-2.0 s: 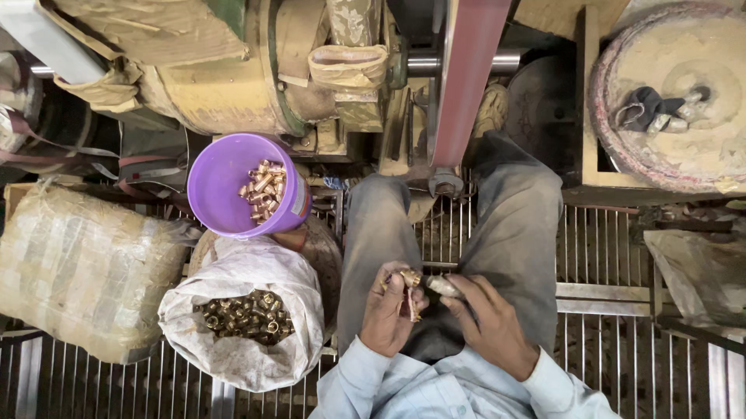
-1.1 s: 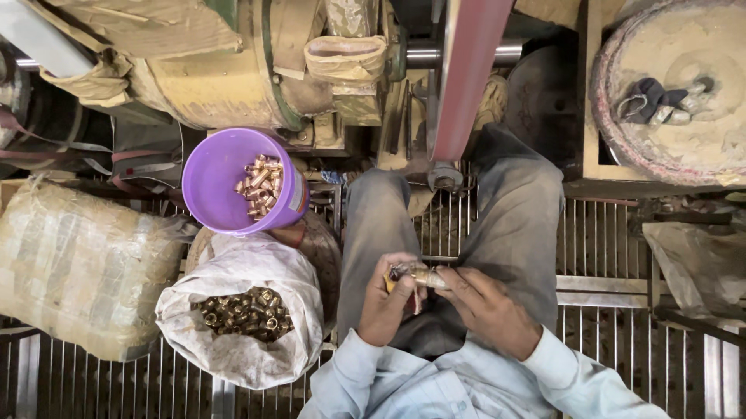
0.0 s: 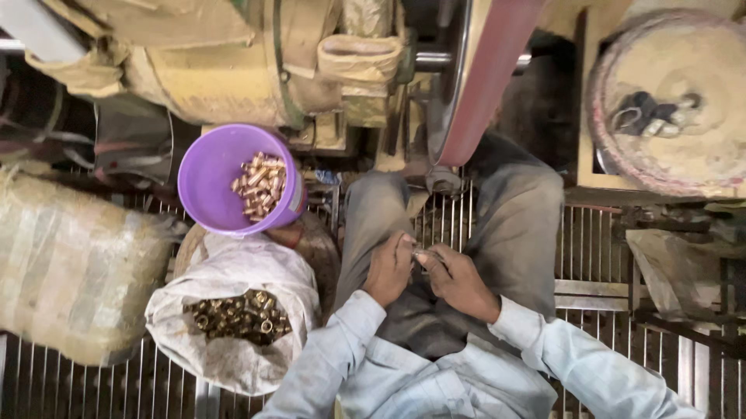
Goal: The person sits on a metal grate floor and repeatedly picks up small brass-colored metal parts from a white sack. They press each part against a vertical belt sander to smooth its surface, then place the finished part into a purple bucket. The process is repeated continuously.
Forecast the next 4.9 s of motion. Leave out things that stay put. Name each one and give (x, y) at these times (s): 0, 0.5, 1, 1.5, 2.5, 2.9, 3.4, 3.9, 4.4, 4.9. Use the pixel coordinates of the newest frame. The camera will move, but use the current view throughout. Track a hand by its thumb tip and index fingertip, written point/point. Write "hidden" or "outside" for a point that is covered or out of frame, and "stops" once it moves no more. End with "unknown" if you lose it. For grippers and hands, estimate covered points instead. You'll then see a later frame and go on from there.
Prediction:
cloth-wrapped holder tool: (432, 257) (475, 260) (469, 247) (469, 184) (465, 170) (467, 168) (462, 172) (465, 183) (467, 168) (461, 166)
small brass fitting: (417, 253) (454, 258) (445, 244) (449, 181) (445, 168) (446, 166) (444, 170) (447, 180) (446, 166) (443, 164)
yellow and red grip pad: hidden (401, 255) (438, 251) (442, 195) (444, 184) (443, 183) (442, 184) (440, 190) (442, 182) (441, 179)
left hand: (408, 237)/(413, 247) (383, 243)/(397, 230) (447, 257)/(451, 234) (450, 191)/(457, 186) (450, 172)/(461, 173) (449, 171)/(458, 171) (449, 173)/(460, 175) (453, 189)/(458, 177) (451, 172)/(459, 173) (450, 168)/(456, 169)
right hand: (421, 257)/(422, 267) (472, 271)/(478, 247) (470, 255)/(467, 238) (473, 185)/(469, 176) (467, 168)/(468, 169) (471, 170)/(469, 165) (465, 170)/(465, 171) (470, 181)/(465, 186) (469, 168)/(466, 170) (466, 163)/(464, 174)

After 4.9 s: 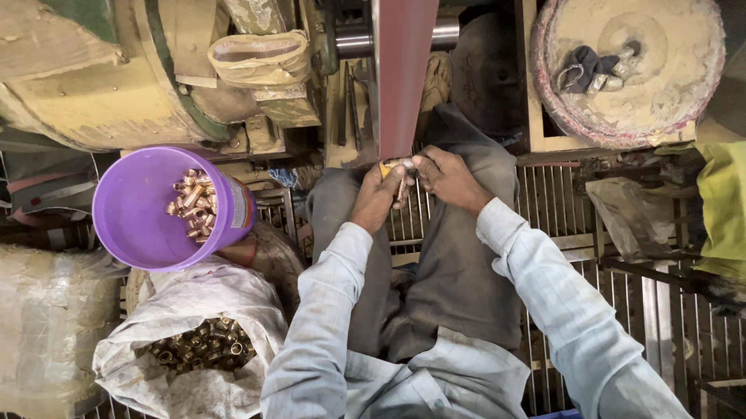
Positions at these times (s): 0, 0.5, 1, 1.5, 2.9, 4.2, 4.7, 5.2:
cloth-wrapped holder tool: (411, 163) (419, 166) (417, 162) (411, 162) (419, 168) (411, 162) (416, 163) (425, 241)
small brass fitting: (393, 163) (397, 167) (396, 164) (394, 162) (396, 167) (392, 162) (394, 162) (398, 238)
yellow and red grip pad: (394, 179) (396, 183) (397, 180) (396, 178) (397, 184) (395, 178) (395, 178) (385, 240)
left hand: (400, 166)/(408, 166) (403, 175)/(410, 166) (405, 170)/(414, 166) (405, 166)/(413, 164) (408, 176)/(413, 169) (404, 167)/(412, 164) (406, 166)/(414, 164) (405, 250)/(405, 218)
right hand: (416, 159)/(416, 170) (423, 168)/(419, 160) (422, 164)/(418, 157) (416, 156)/(421, 168) (425, 173)/(421, 157) (416, 148)/(421, 168) (421, 147)/(410, 158) (427, 251)/(428, 239)

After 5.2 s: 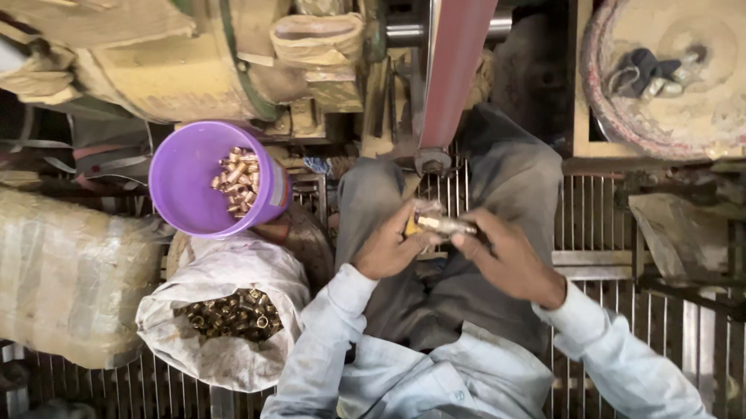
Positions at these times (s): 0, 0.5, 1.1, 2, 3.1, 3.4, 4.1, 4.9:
cloth-wrapped holder tool: (456, 227) (437, 236) (411, 261) (396, 276) (394, 254) (404, 241) (410, 247) (419, 258)
small brass fitting: (429, 222) (411, 236) (381, 256) hidden hidden hidden hidden hidden
yellow and red grip pad: (416, 223) (399, 246) (363, 270) hidden hidden (244, 299) (362, 290) (381, 282)
left hand: (436, 234)/(437, 204) (421, 258)/(423, 223) (386, 277)/(389, 267) (139, 213)/(142, 210) (256, 281)/(254, 276) (255, 291)/(243, 293) (380, 288)/(388, 280) (351, 272)/(388, 259)
right hand: (458, 235)/(459, 226) (445, 250)/(442, 230) (418, 260)/(410, 276) (402, 289)/(403, 269) (379, 245)/(381, 242) (383, 237)/(384, 232) (397, 224)/(399, 216) (417, 264)/(413, 241)

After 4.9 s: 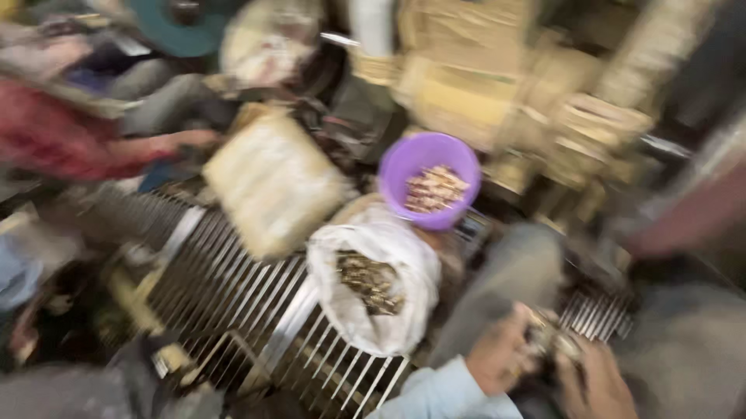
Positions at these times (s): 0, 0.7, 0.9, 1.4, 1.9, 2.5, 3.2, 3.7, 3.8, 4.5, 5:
cloth-wrapped holder tool: (568, 347) (588, 366) (575, 359) (569, 360) (574, 359) (576, 356) (577, 335) (585, 332) (595, 333) (627, 324) (650, 288)
small brass fitting: (542, 321) (544, 329) (555, 339) (553, 341) (556, 344) (558, 342) (570, 325) (576, 318) (580, 318) (600, 310) (624, 276)
yellow and red grip pad: (535, 338) (530, 366) (537, 376) (540, 377) (519, 324) (548, 355) (558, 340) (563, 330) (561, 325) (579, 314) (605, 288)
left hand: (515, 310)/(551, 324) (529, 319)/(562, 334) (535, 327)/(568, 341) (540, 338)/(565, 352) (520, 305)/(534, 310) (555, 337)/(560, 337) (577, 313)/(569, 317) (570, 304)/(569, 308) (562, 300)/(569, 301) (589, 316)/(596, 303) (618, 285)/(626, 288)
right hand: (562, 351)/(570, 328) (582, 378)/(599, 352) (574, 375)/(590, 349) (565, 376)/(589, 355) (568, 377)/(589, 353) (570, 371)/(585, 351) (572, 340)/(581, 337) (587, 331)/(579, 330) (596, 339)/(594, 329) (628, 335)/(634, 314) (655, 294)/(653, 285)

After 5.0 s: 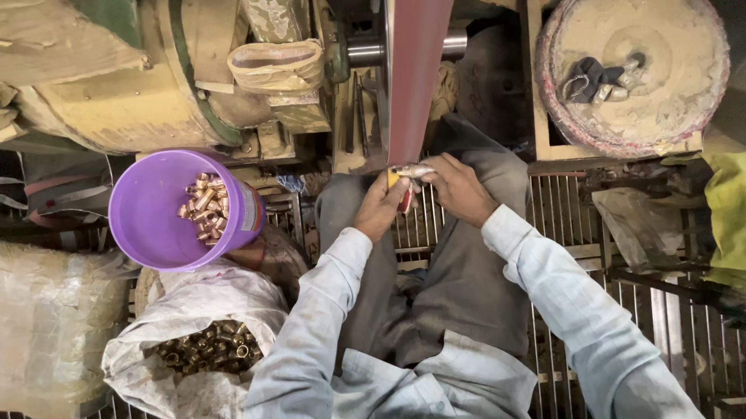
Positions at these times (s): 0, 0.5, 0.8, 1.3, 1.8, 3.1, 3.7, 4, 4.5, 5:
cloth-wrapped holder tool: (421, 171) (417, 168) (418, 167) (417, 166) (416, 168) (428, 195) (411, 168) stops
small brass fitting: (402, 171) (399, 169) (399, 167) (399, 166) (398, 168) (404, 192) (394, 167) stops
yellow and red grip pad: (400, 187) (398, 185) (398, 184) (399, 183) (398, 183) (396, 204) (394, 183) stops
left hand: (405, 180)/(414, 175) (402, 175)/(410, 171) (402, 174)/(412, 171) (403, 174)/(412, 169) (402, 174)/(411, 169) (407, 204)/(411, 187) (399, 174)/(408, 171) stops
right hand: (427, 173)/(421, 166) (420, 169)/(421, 165) (422, 167)/(418, 162) (423, 168)/(419, 163) (419, 163)/(425, 169) (428, 205)/(431, 186) (422, 174)/(416, 163) (424, 171)/(414, 166) (417, 164)/(417, 164) (412, 159)/(413, 170)

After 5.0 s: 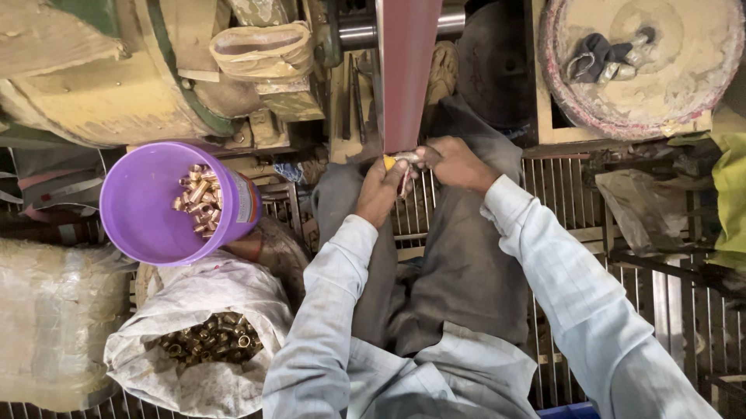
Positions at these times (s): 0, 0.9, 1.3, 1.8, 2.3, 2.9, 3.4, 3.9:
cloth-wrapped holder tool: (413, 157) (423, 169) (411, 159) (412, 158) stops
left hand: (403, 162)/(413, 160) (409, 180)/(413, 168) (402, 164)/(413, 160) stops
right hand: (416, 148)/(417, 160) (430, 173)/(424, 162) (422, 155)/(427, 158) (419, 146)/(421, 168) (426, 157)/(423, 151) (431, 155)/(427, 153) (422, 148)/(427, 152) (421, 140)/(425, 164)

